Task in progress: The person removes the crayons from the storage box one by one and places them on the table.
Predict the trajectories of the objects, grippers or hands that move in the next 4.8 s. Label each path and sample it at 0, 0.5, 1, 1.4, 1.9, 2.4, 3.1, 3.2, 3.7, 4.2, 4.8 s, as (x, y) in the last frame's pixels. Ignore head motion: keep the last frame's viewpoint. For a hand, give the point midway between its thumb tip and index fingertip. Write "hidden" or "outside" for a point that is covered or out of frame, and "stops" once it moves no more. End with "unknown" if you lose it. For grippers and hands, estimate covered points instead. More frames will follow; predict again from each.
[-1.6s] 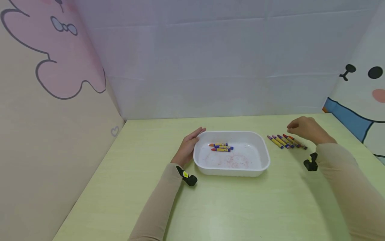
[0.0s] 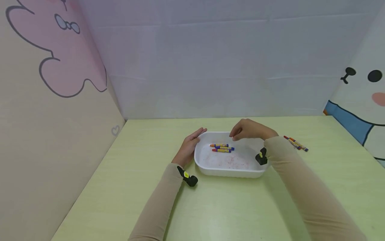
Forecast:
red crayon with yellow wrapper: (221, 151) (221, 151) (222, 149) (221, 150) (223, 149) (229, 143) (249, 134) (254, 133) (273, 135) (275, 142) (274, 145)
right hand: (231, 138) (225, 147) (223, 150) (222, 151) (223, 150) (229, 145) (249, 135) (254, 134) (273, 136) (275, 144) (274, 147)

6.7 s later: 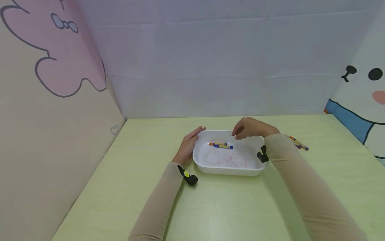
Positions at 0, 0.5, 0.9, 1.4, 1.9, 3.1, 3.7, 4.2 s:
blue crayon with yellow wrapper: (223, 147) (223, 147) (223, 147) (224, 147) (226, 146) (261, 133) (275, 145) (274, 149)
right hand: (234, 137) (229, 144) (226, 147) (226, 149) (228, 147) (263, 136) (273, 148) (275, 151)

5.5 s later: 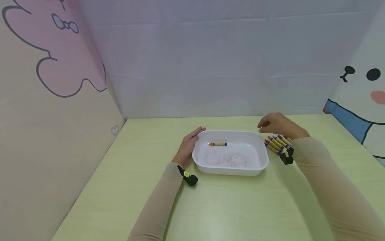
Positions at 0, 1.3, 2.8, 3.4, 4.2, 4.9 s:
orange crayon with yellow wrapper: (218, 144) (218, 144) (222, 149) (229, 139) (264, 134) (275, 152)
right hand: (258, 130) (224, 138) (223, 150) (231, 141) (265, 136) (275, 153)

